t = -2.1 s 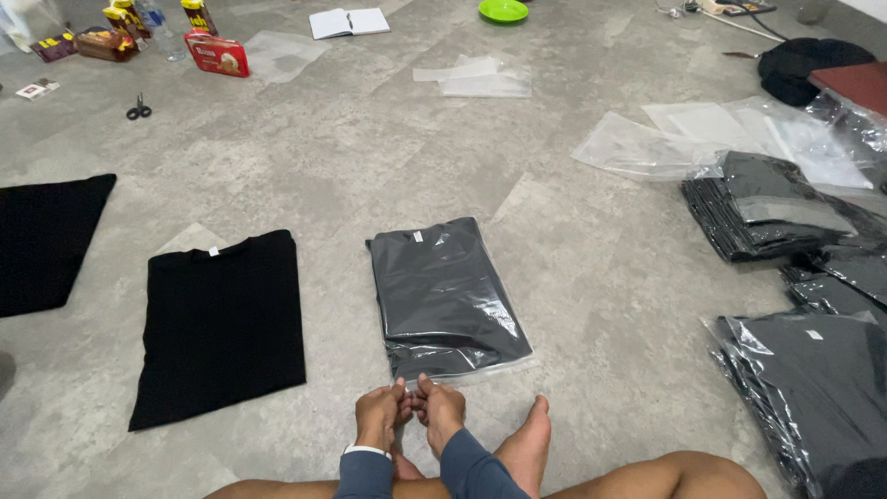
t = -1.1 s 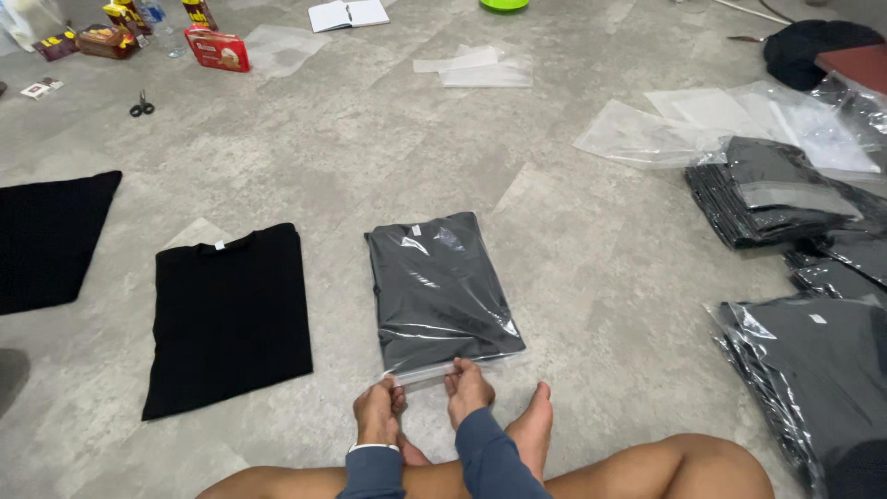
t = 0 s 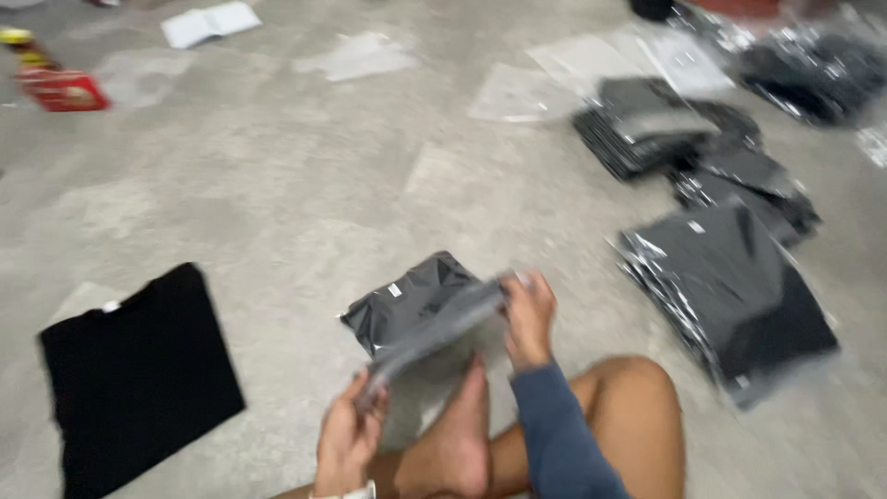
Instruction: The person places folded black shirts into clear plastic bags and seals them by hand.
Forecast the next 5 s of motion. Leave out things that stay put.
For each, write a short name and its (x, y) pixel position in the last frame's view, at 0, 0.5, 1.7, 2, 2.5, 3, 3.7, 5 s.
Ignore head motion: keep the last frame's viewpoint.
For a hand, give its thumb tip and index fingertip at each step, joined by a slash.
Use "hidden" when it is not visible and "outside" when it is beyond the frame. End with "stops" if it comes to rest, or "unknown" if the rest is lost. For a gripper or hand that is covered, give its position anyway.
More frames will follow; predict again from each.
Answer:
black shirt in clear plastic bag: (427, 316) (579, 187) (727, 269) stops
clear plastic bag: (524, 94) (524, 94) (524, 94) (524, 94) (524, 94) (519, 106) (473, 260) (337, 304)
left hand: (368, 378)/(367, 379) (574, 224)/(567, 236) (299, 421)/(282, 409) (393, 356)/(363, 329) (393, 329)/(379, 310) (421, 321)/(377, 299) (417, 351)/(407, 332) (352, 355)/(349, 345)
right hand: (505, 286)/(517, 291) (748, 145)/(763, 143) (779, 294)/(823, 286) (589, 265)/(589, 250) (622, 126)/(626, 122) (533, 184)/(526, 167) (442, 351)/(432, 347) (415, 359)/(416, 364)

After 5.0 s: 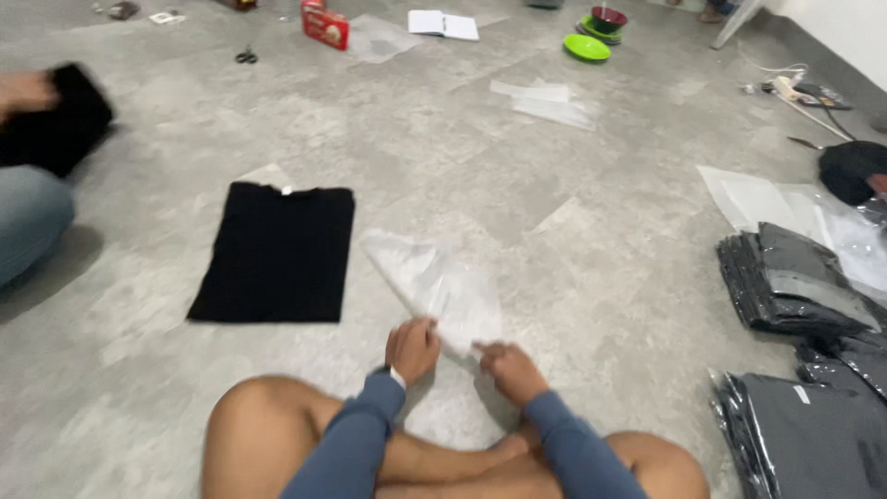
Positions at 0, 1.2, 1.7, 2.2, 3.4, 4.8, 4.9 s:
clear plastic bag: (438, 288) (493, 316) (470, 289) (449, 277) (472, 278) (484, 295) (484, 295)
folded black shirt: (279, 254) (279, 254) (279, 254) (279, 254) (279, 254) (307, 253) (310, 255)
left hand: (440, 337)/(441, 327) (463, 343)/(476, 340) (451, 363)/(442, 345) (431, 342)/(415, 313) (439, 350)/(443, 343) (213, 313)/(200, 317) (204, 323)/(199, 323)
right hand: (488, 372)/(486, 377) (472, 372)/(457, 364) (467, 368)/(468, 339) (461, 367)/(476, 332) (477, 356)/(470, 349) (339, 306)/(354, 306) (343, 307)/(354, 309)

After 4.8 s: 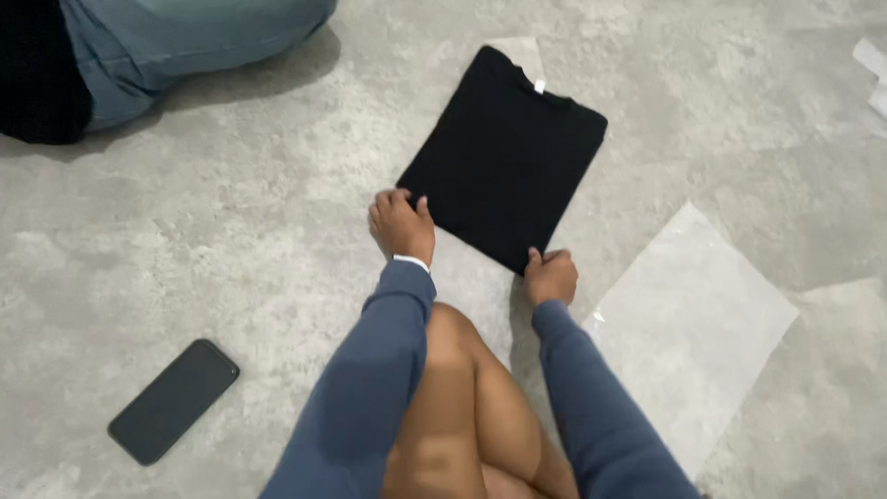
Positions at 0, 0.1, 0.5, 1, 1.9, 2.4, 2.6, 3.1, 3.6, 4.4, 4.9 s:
clear plastic bag: (689, 333) (689, 333) (689, 333) (689, 333) (689, 333) (673, 321) (658, 312) (656, 309) (667, 300) (699, 364) (735, 375)
folded black shirt: (504, 158) (504, 159) (514, 167) (505, 222) (591, 285) outside outside outside outside (686, 470) (722, 474)
left hand: (425, 204)/(410, 201) (410, 208)/(405, 205) (416, 208)/(406, 201) (394, 252)/(364, 236) (621, 363)/(621, 342) (620, 416)/(628, 414) (613, 414)/(612, 400) (637, 380)/(637, 377) (693, 405)/(697, 398) outside outside/(774, 493)
right hand: (535, 257)/(548, 264) (537, 259)/(545, 266) (557, 264)/(556, 267) (550, 297)/(555, 320) (631, 285)/(629, 276) outside outside outside/(815, 494) (686, 483)/(693, 440) outside/(746, 448) (751, 475)/outside

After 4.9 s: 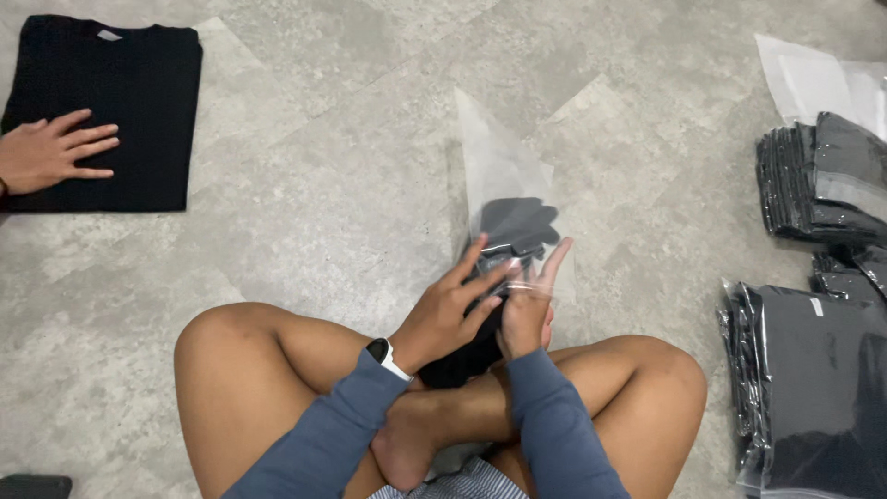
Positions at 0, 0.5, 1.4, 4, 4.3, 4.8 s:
clear plastic bag: (504, 208) (520, 236) (490, 258) (471, 232) (468, 229) (460, 236)
folded black shirt: (492, 284) (508, 275) (489, 258) (480, 232) (478, 226) (471, 223)
left hand: (498, 310)/(513, 273) (531, 355)/(547, 317) (458, 280)/(441, 273) (501, 275)/(505, 241) (495, 228)/(474, 192) (464, 169)/(427, 159)
right hand: (518, 271)/(581, 251) (549, 304)/(554, 251) (507, 213)/(519, 189) (434, 287)/(441, 299) (442, 279)/(439, 277) (448, 263)/(440, 243)

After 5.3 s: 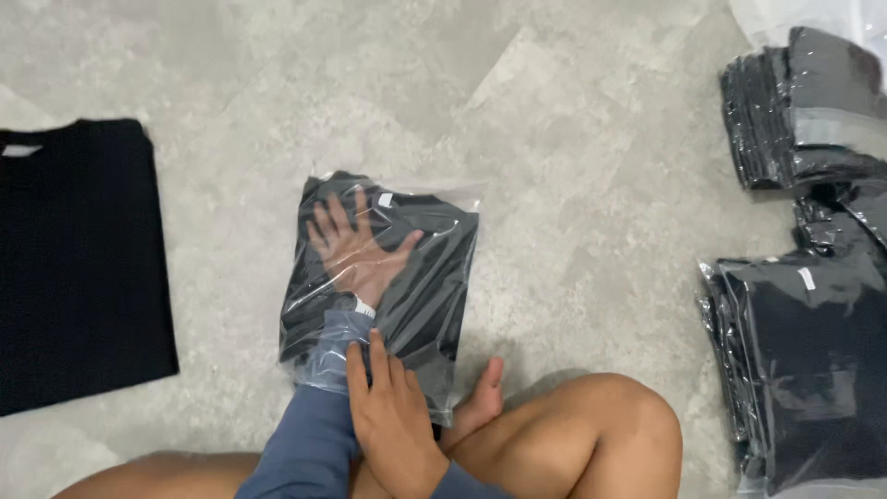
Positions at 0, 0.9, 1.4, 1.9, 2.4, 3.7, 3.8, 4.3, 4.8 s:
clear plastic bag: (381, 291) (387, 265) (394, 247) (391, 238) (390, 264) (382, 280) (382, 278) (379, 288) (376, 295)
folded black shirt: (381, 291) (387, 265) (394, 243) (392, 234) (391, 261) (381, 277) (382, 275) (379, 287) (377, 292)
left hand: (420, 238)/(357, 191) (467, 258)/(435, 212) (386, 370)/(379, 323) (414, 401)/(388, 346) (380, 349)/(337, 313) (361, 364)/(336, 336) (357, 373)/(322, 338) (407, 384)/(393, 338) (443, 346)/(430, 303)
right hand: (368, 388)/(353, 350) (387, 401)/(353, 337) (355, 392)/(355, 315) (363, 382)/(366, 306) (439, 385)/(460, 317) (444, 386)/(467, 332) (447, 388)/(471, 331) (395, 397)/(388, 351) (375, 399)/(362, 373)

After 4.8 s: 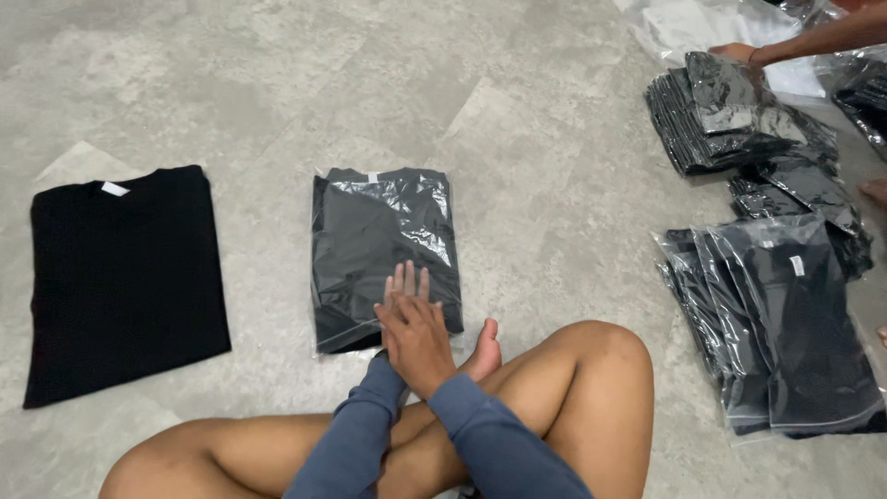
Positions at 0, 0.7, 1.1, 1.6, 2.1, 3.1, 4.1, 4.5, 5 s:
clear plastic bag: (384, 261) (377, 224) (378, 220) (373, 212) (374, 215) stops
folded black shirt: (384, 258) (377, 219) (378, 215) (373, 204) (374, 208) stops
left hand: (441, 308)/(427, 271) (443, 247)/(418, 214) (437, 223)/(420, 199) (433, 212)/(419, 183) (421, 256)/(407, 222) (315, 308)/(305, 321) (412, 355)/(409, 331) (401, 313)/(392, 285) (389, 305)/(362, 286)
right hand: (388, 334)/(377, 315) (386, 300)/(373, 282) (391, 291)/(372, 273) (394, 290)/(369, 271) (413, 271)/(411, 253) (468, 285)/(468, 294) (461, 266)/(464, 269) (441, 290)/(443, 293) (403, 329)/(415, 289)

